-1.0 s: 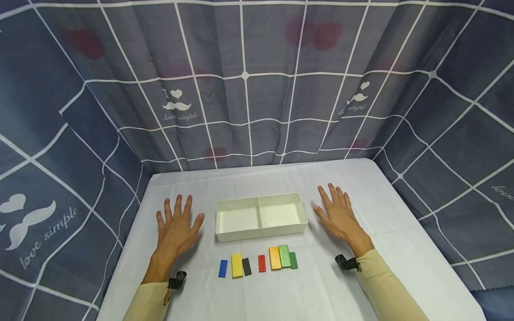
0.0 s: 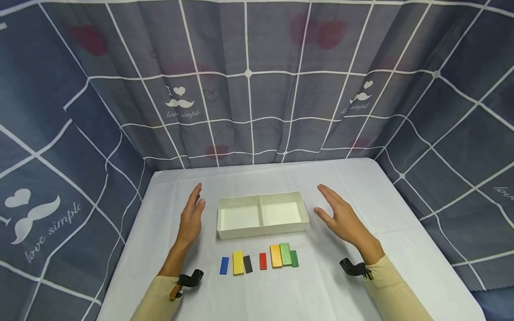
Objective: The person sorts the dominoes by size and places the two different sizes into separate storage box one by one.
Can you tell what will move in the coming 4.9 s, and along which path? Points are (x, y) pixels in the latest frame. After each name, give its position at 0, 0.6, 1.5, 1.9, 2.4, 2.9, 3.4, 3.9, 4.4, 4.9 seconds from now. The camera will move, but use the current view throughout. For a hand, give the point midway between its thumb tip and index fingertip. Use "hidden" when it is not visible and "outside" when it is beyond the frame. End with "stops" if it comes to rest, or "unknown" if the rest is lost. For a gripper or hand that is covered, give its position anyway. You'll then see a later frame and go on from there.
small dark green domino: (294, 259) (294, 259) (294, 259) (294, 259) (294, 259) (294, 259) (294, 257) (294, 255) (295, 242) (295, 226)
left hand: (198, 193) (208, 197) (216, 202) unknown
right hand: (316, 199) (312, 216) (300, 242) (296, 250) (294, 257) (292, 259) (292, 259) (293, 256) (296, 243) (296, 229)

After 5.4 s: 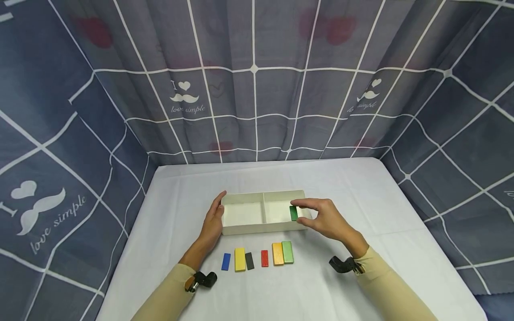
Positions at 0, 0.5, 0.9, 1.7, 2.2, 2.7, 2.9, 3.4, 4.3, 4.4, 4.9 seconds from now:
small dark green domino: (294, 213) (284, 208) (277, 209) (270, 212) stops
right hand: (294, 214) (283, 209) (275, 208) (267, 211) (266, 213) (265, 213) (265, 212) (268, 207) (277, 213) (277, 215) (278, 228)

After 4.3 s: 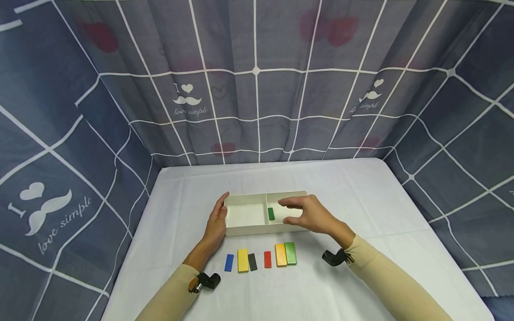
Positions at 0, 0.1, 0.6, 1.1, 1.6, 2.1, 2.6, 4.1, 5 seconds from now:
right hand: (280, 214) (280, 216) (280, 228) (276, 240) (273, 249) (269, 253) (266, 256) stops

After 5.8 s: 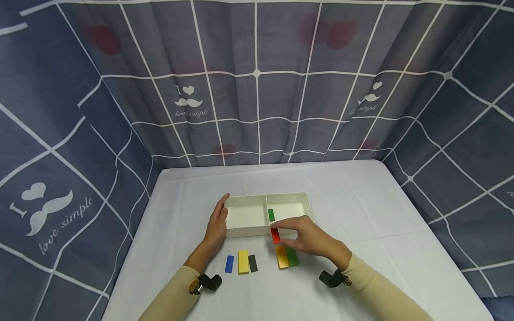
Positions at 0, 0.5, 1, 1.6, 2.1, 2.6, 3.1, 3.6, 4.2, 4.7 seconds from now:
small red domino: (275, 236) (282, 219) (283, 213) (281, 210) (279, 211) stops
right hand: (273, 239) (281, 222) (281, 214) (277, 211) (276, 212) (275, 213) (275, 215) (275, 216) (275, 214) (276, 211)

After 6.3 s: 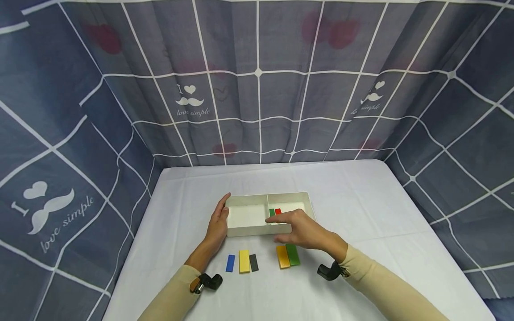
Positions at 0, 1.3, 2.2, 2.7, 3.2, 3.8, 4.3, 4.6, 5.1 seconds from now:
small black domino: (254, 262) (254, 262) (254, 262) (253, 264) (254, 263) (262, 251) (269, 234) (275, 223) (285, 213)
right hand: (268, 234) (253, 261) (251, 268) (250, 266) (251, 264) (259, 252) (267, 236) (274, 224) (283, 215)

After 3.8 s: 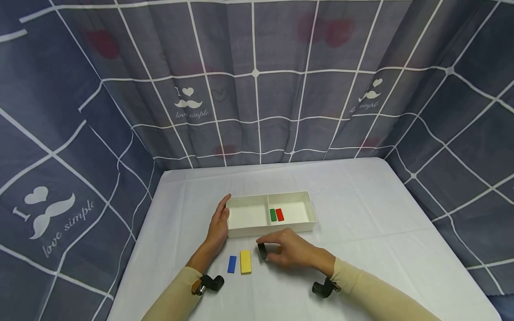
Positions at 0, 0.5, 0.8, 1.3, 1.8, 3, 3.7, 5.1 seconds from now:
small black domino: (263, 251) (270, 234) (275, 223) (285, 213) stops
right hand: (260, 253) (268, 236) (274, 225) (283, 214) (285, 212) (284, 213) (280, 210) (258, 231)

